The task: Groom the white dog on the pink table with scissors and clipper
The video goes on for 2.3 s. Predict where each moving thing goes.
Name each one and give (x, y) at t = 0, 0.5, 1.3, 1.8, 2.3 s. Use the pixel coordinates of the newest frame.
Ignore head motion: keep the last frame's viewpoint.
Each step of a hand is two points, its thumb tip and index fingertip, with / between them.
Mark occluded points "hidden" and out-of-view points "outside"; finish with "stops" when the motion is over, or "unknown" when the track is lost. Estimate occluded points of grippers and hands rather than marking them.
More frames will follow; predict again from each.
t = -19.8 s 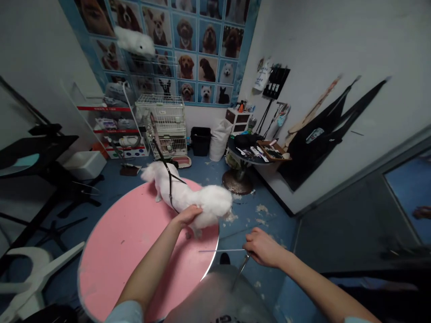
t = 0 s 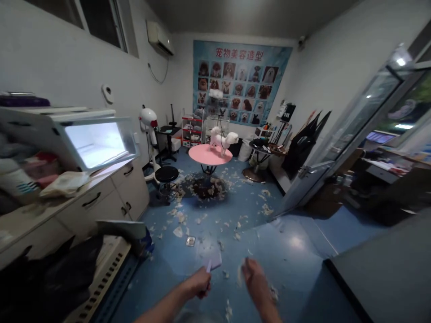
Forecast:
metal grooming scissors: (240, 274) (246, 202) (249, 163) (255, 149) (241, 144)
lavender slicker brush: (212, 266) (231, 203) (243, 164) (248, 152) (235, 148)
left hand: (215, 278)/(210, 278) (222, 190)/(222, 190) (221, 149)/(221, 148) unknown

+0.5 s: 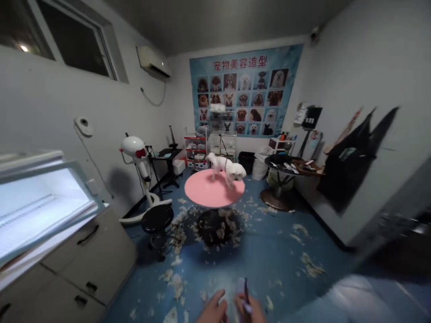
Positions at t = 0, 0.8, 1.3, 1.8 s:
white dog: (226, 168) (227, 167) (231, 165) (236, 163)
metal grooming scissors: outside (272, 205) (277, 178) (255, 175)
lavender slicker brush: outside (263, 207) (266, 184) (246, 182)
left hand: (230, 302)/(229, 295) (226, 178)/(226, 176) unknown

